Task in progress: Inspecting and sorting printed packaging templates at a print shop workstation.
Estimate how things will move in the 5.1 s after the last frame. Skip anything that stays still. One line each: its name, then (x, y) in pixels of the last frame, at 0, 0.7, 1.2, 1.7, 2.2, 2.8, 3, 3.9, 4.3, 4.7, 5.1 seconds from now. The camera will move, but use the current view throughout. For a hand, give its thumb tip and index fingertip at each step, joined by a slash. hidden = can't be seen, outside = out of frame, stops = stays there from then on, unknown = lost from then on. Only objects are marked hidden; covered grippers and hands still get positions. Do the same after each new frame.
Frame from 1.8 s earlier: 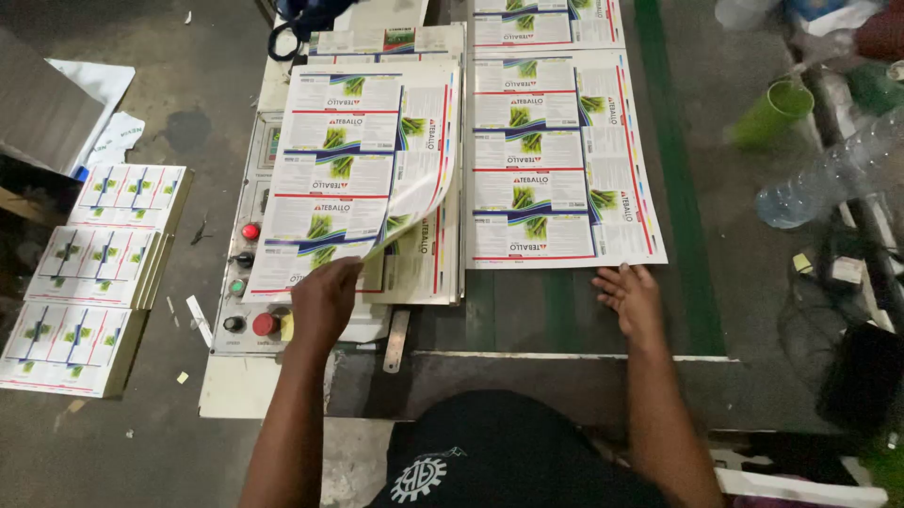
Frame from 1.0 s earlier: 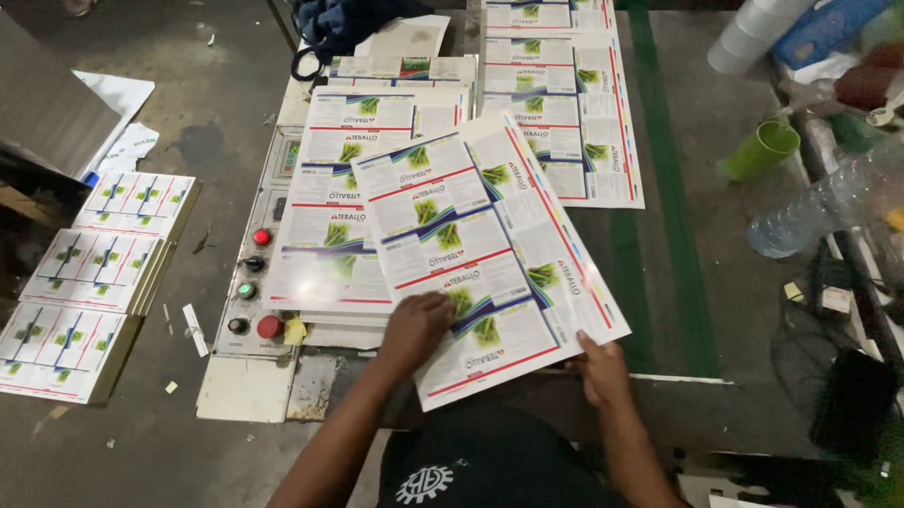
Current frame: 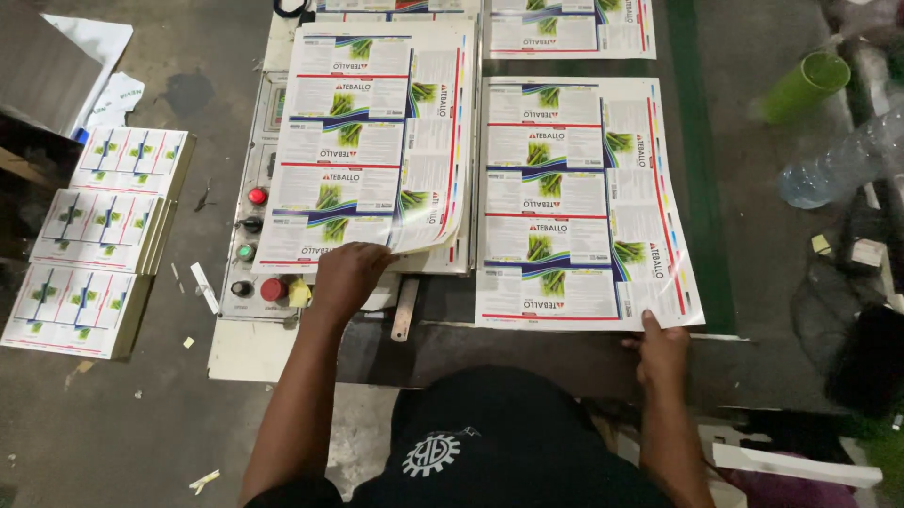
printed label sheet: (582, 198) (583, 9) (583, 9) (583, 9) (583, 9) (583, 9) (583, 9) hidden hidden hidden hidden
printed label sheet: (367, 144) (350, 151) (451, 213) (577, 211) (602, 214) (581, 139) (595, 16) stops
printed label sheet: hidden hidden (324, 176) (324, 176) (376, 169) (344, 172) (309, 191) (557, 207) (595, 218) (593, 198) (587, 180)
printed label sheet: hidden hidden hidden hidden hidden (418, 241) (418, 241) (418, 241) (364, 165) stops
left hand: (391, 259)/(385, 258) (387, 260)/(386, 248) (497, 311)/(493, 294) (404, 279)/(397, 257) (401, 269)/(390, 270) (364, 251)/(362, 242) (398, 270)/(399, 254) (437, 299)/(418, 253) (402, 276)/(403, 265) (414, 286)/(404, 284) (401, 286)/(409, 273)
right hand: (646, 313)/(647, 304) (603, 263)/(602, 251) (552, 295)/(543, 293) (666, 313)/(662, 305) (660, 327)/(657, 322) (632, 248)/(628, 239) (604, 280)/(602, 265) (648, 298)/(646, 287) (664, 318)/(663, 309) (644, 299)/(639, 291) (638, 279)/(634, 271)

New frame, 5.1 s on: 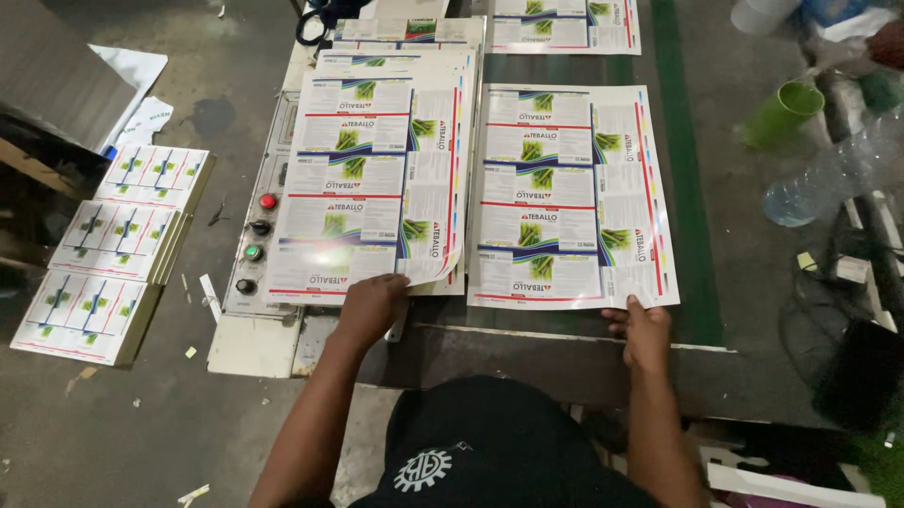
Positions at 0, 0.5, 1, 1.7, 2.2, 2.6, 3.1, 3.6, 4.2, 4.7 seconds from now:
printed label sheet: (569, 192) (570, 156) (564, 57) outside outside outside outside outside hidden hidden
printed label sheet: (367, 183) (373, 172) (382, 134) (434, 119) (562, 153) (575, 133) (549, 67) outside stops
printed label sheet: hidden hidden hidden (323, 101) (323, 101) (357, 102) (340, 87) (300, 32) (545, 145) (585, 146)
printed label sheet: hidden hidden hidden hidden hidden hidden hidden hidden (357, 174) (377, 171)
left hand: (399, 296)/(407, 284) (403, 296)/(406, 284) (394, 282)/(394, 265) (499, 264)/(500, 246) (428, 302)/(406, 258) (399, 282)/(399, 274) (400, 288)/(403, 273) (418, 239)/(418, 221) (432, 280)/(421, 251) (394, 275)/(397, 273)
right hand: (630, 296)/(627, 289) (624, 263)/(620, 256) (615, 146)/(608, 144) (513, 266)/(501, 255) (650, 255)/(652, 253) (659, 235)/(663, 228) (617, 156)/(619, 150) (529, 225)/(525, 216) (608, 266)/(603, 262) (625, 269)/(623, 261)

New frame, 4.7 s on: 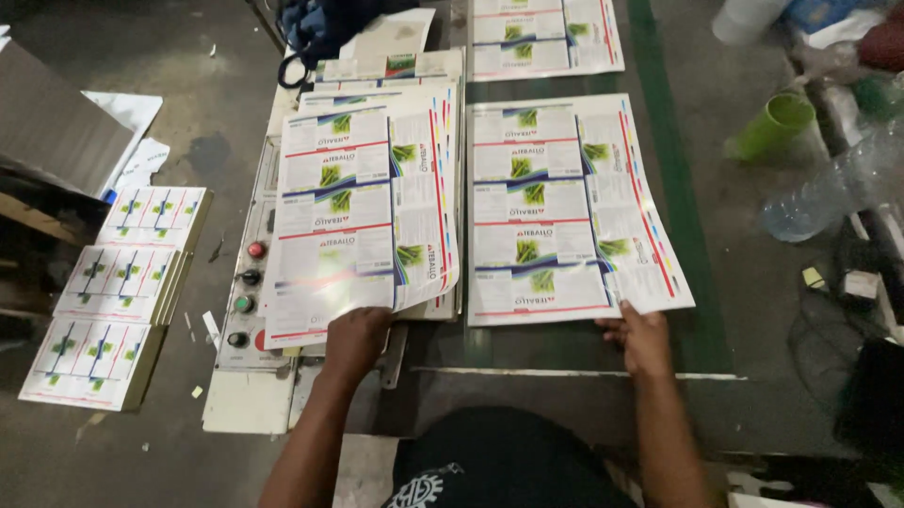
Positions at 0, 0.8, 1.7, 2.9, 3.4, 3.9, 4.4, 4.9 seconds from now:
printed label sheet: (568, 206) (502, 117) (502, 117) hidden hidden hidden hidden hidden
printed label sheet: (362, 219) (336, 220) (568, 240) (527, 45) stops
printed label sheet: hidden (395, 276) (395, 276) (326, 296) (367, 316) (522, 302) (501, 227) (540, 128)
printed label sheet: hidden hidden hidden (31, 485) (31, 485) (31, 485) (255, 218) (346, 188)
left hand: (383, 323)/(386, 321) (323, 286)/(322, 276) (388, 340)/(381, 310) (465, 345)/(478, 321) (459, 333)/(450, 297) (413, 326)/(393, 286) (390, 307)/(391, 305) (393, 317)/(394, 300)
right hand: (623, 304)/(621, 294) (560, 279)/(554, 271) (643, 339)/(642, 334) unknown

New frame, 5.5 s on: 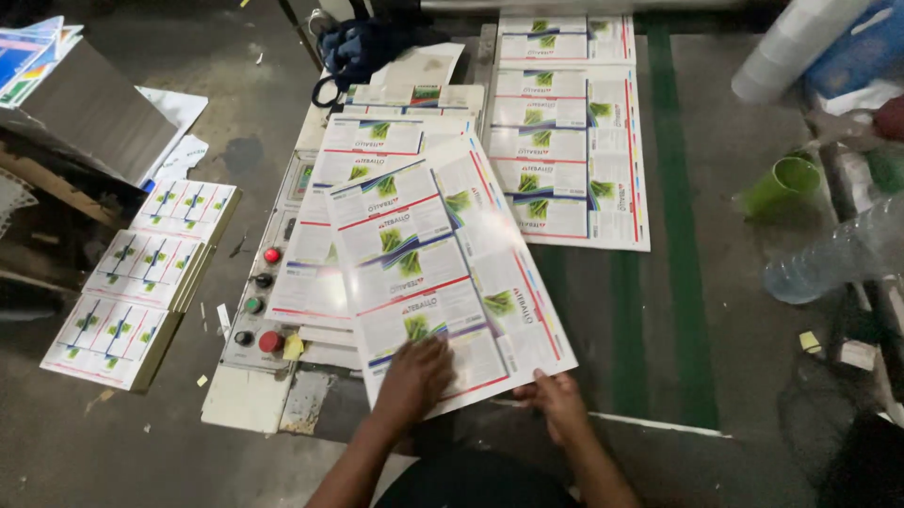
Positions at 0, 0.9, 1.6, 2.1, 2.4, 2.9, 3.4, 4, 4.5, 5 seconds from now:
printed label sheet: (441, 271) (546, 297) (524, 148) (524, 148) (524, 148) (524, 148) (524, 148) (524, 148) hidden hidden
printed label sheet: (314, 233) (366, 219) (380, 261) (488, 306) (578, 313) (589, 320) (572, 264) (529, 129) stops
printed label sheet: hidden hidden (167, 293) (167, 293) (167, 293) (261, 283) (306, 285) (336, 324) (486, 311) (501, 317)
printed label sheet: hidden hidden hidden hidden hidden hidden hidden (288, 236) (288, 236) (309, 244)
left hand: (448, 375)/(448, 353) (373, 316)/(373, 316) (422, 375)/(424, 365) (421, 344)/(424, 330) (399, 336)/(399, 308) (379, 319)/(377, 319) (399, 343)/(398, 341) (484, 416)/(484, 401) (417, 330)/(403, 292) (382, 305)/(383, 299)
right hand: (538, 372)/(530, 367) (657, 421)/(660, 410) (548, 387)/(550, 370) (586, 400)/(586, 391) (662, 428)/(666, 416) (669, 453)/(674, 440) (632, 374)/(633, 366) (513, 399)/(508, 388) (639, 392)/(638, 371) unknown

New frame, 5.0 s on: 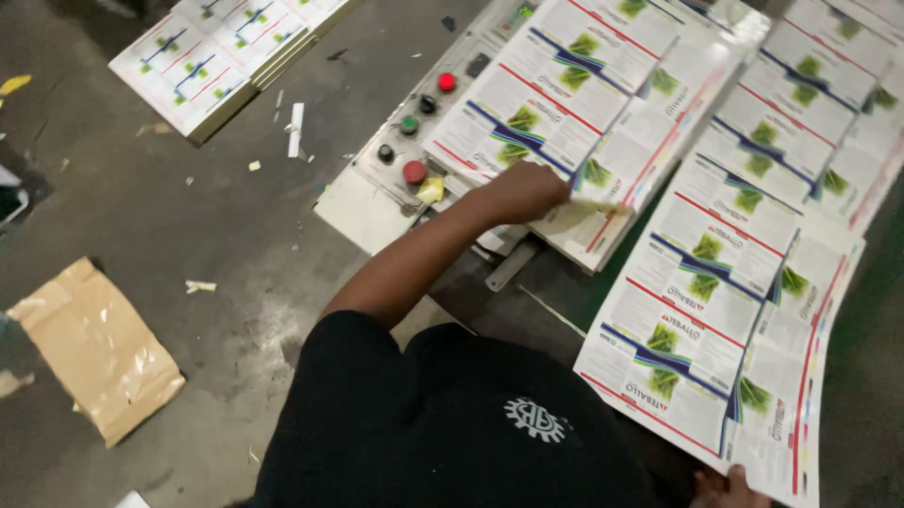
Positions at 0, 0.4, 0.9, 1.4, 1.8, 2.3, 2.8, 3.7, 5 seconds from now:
printed label sheet: (731, 292) (764, 308) outside outside outside outside outside outside hidden
printed label sheet: (586, 106) (648, 123) (658, 160) (670, 236) (718, 281) (757, 332) (763, 327) (900, 137) (900, 137)
printed label sheet: hidden hidden hidden (802, 124) (802, 124) (805, 146) (823, 144) hidden (797, 339)
printed label sheet: hidden hidden hidden hidden hidden hidden hidden (540, 76) (594, 103)
left hand: (556, 206)/(556, 202) (557, 231)/(554, 230) (577, 262)/(581, 253) (623, 370)/(623, 352) (558, 248)/(570, 214) (543, 221)/(541, 217) (558, 202)/(547, 201) (604, 306)/(606, 297) (524, 205)/(519, 205)

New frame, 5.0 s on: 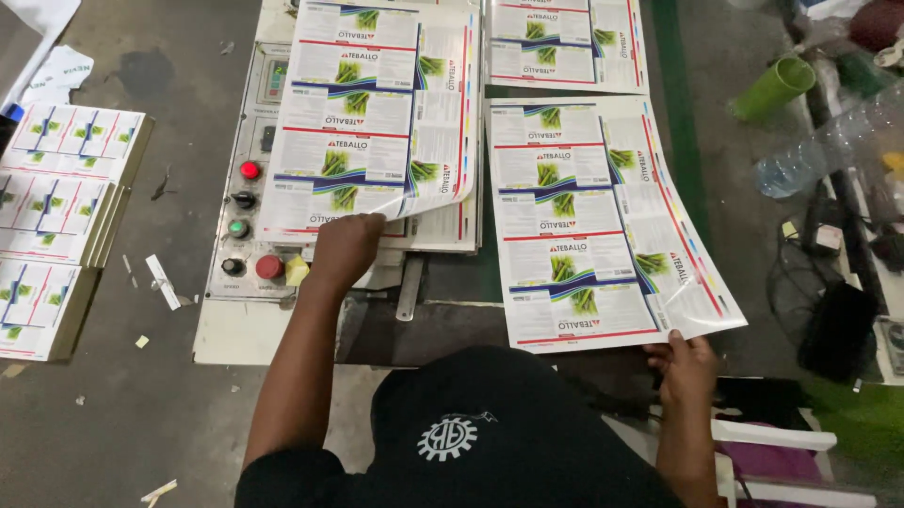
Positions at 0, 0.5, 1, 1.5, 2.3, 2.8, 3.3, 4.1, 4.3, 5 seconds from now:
printed label sheet: (600, 219) (598, 172) (398, 230) (398, 230) (398, 230) (398, 230) (398, 230) hidden hidden hidden
printed label sheet: (370, 120) (385, 130) (370, 240) (485, 210) (632, 204) (628, 150) (602, 86) stops
left hand: (378, 232)/(375, 234) (385, 237)/(382, 239) (505, 302)/(493, 295) (334, 302)/(327, 297) (382, 383)/(379, 378) (388, 369)/(374, 367) (382, 364)/(385, 393) (392, 298)/(382, 278) (443, 276)/(414, 225) (407, 243)/(403, 243)
right hand: (674, 329)/(671, 321) (633, 271)/(628, 269) (540, 290)/(529, 278) (612, 278)/(608, 265) (704, 329)/(699, 322) (649, 287)/(642, 286) (638, 222)/(631, 217) (573, 287)/(564, 277) (555, 288)/(546, 275) (518, 288)/(508, 275)

